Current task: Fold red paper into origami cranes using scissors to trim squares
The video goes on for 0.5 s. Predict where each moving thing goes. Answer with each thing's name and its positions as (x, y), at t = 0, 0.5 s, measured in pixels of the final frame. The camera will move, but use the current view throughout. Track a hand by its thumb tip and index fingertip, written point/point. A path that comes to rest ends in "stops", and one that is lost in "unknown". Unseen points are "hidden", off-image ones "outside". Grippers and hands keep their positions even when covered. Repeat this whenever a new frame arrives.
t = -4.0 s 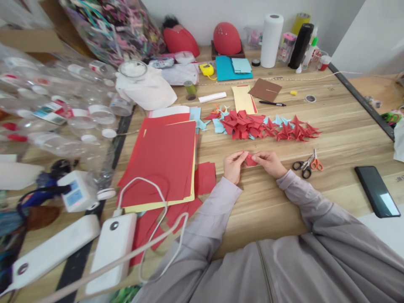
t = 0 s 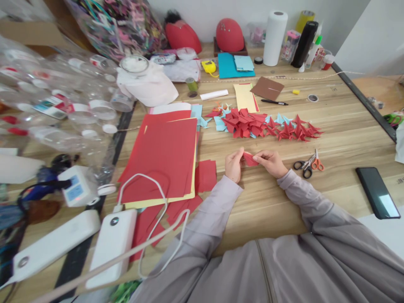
left hand: (244, 149)/(250, 155) (254, 156)/(252, 158)

